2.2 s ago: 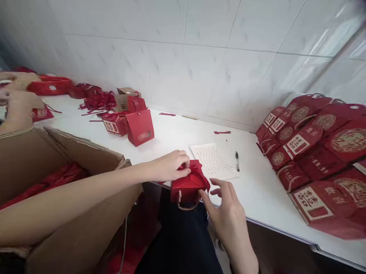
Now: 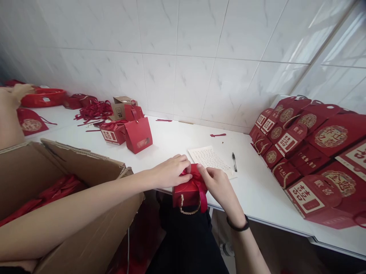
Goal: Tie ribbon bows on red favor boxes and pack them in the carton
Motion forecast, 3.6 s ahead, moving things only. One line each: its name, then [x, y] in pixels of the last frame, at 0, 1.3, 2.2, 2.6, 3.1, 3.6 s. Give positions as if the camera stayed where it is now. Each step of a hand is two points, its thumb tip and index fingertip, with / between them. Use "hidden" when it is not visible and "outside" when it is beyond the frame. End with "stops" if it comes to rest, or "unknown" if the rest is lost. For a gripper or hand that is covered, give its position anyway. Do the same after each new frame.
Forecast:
red favor box with ribbon bow and bamboo handle: [188, 189] [188, 187] [194, 186] [196, 177] [197, 176] [197, 189]
left hand: [192, 176]/[187, 176] [185, 164]/[174, 176] [186, 171]/[175, 178] [187, 171]/[178, 178] [188, 170]/[180, 179] [187, 166]/[181, 171]
right hand: [197, 163]/[209, 183] [200, 167]/[201, 177] [215, 177]/[217, 176] [179, 195]/[173, 193] [186, 196]/[181, 192] [204, 250]/[195, 243]

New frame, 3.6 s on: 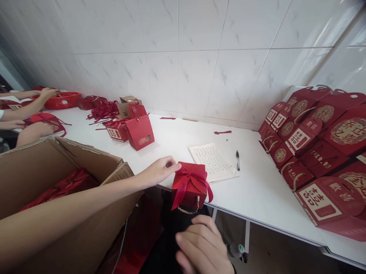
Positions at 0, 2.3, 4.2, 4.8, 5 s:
red favor box with ribbon bow and bamboo handle: [190, 186] [32, 203] hidden hidden hidden
black and clear pen: [238, 160] hidden hidden [253, 160] [248, 166]
left hand: [181, 163]/[175, 168] outside/[29, 201] [72, 165]/[74, 153] [211, 150]/[210, 150] [212, 152]/[211, 151]

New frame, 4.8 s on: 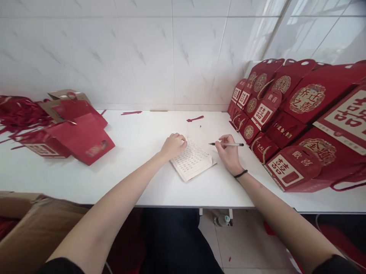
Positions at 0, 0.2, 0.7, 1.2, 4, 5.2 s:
black and clear pen: [227, 144] [223, 150] [221, 156] [219, 157] [234, 146] [232, 147]
right hand: [216, 142]/[218, 141] [208, 145]/[205, 147] [198, 156]/[208, 162] [198, 159]/[208, 164] [219, 143]/[223, 149] [218, 144]/[222, 151]

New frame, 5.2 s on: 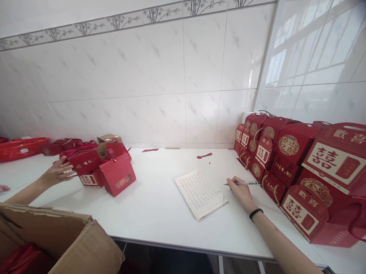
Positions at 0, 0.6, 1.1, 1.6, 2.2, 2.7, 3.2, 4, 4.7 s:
red tapered favor box with strap handle: [118, 175] [118, 175] [118, 175] [121, 175] [172, 184] [175, 198] [177, 203] [168, 216] [171, 216]
black and clear pen: [241, 183] [241, 184] [242, 185] [243, 183] [236, 188] [227, 191] [215, 194] stops
right hand: [228, 180]/[233, 187] [228, 180]/[233, 188] [228, 181]/[234, 188] [227, 179]/[231, 188] [228, 180]/[228, 176] [227, 186]/[218, 176] [177, 187]/[176, 177] [176, 191]/[173, 188] [176, 191]/[173, 191]

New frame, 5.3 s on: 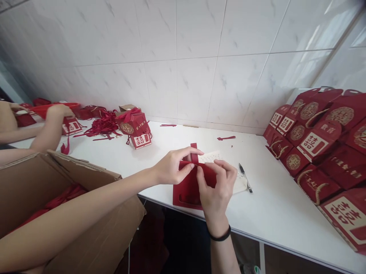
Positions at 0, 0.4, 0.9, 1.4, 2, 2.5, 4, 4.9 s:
red tapered favor box with strap handle: [189, 187] [189, 187] [190, 190] [189, 195] [189, 195] [198, 186] [194, 189] [198, 188]
left hand: [191, 165]/[203, 157] [194, 166]/[201, 143] [196, 166]/[199, 148] [198, 170]/[202, 151] [198, 169]/[201, 151] [198, 167]/[199, 152] [194, 166]/[195, 169] [194, 171]/[194, 170]
right hand: [204, 166]/[206, 163] [203, 169]/[200, 168] [204, 171]/[200, 166] [206, 169]/[203, 169] [206, 168]/[202, 171] outside/[364, 201] [209, 166]/[203, 170] [217, 173]/[216, 161]

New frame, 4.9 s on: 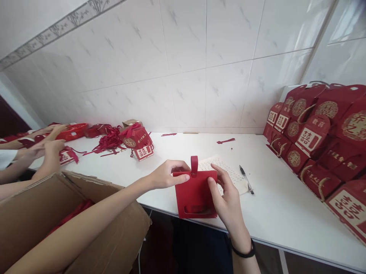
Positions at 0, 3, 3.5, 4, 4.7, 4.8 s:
black and clear pen: [246, 180] [246, 180] [251, 177] [257, 166] [261, 180] [260, 179]
notebook with handwritten numbers: [224, 172] [224, 172] [229, 179] [220, 180] stops
right hand: [212, 178]/[210, 166] [222, 187]/[219, 185] [248, 170]/[241, 165] [239, 165]/[242, 165] [234, 179]/[245, 186] [235, 180]/[246, 186]

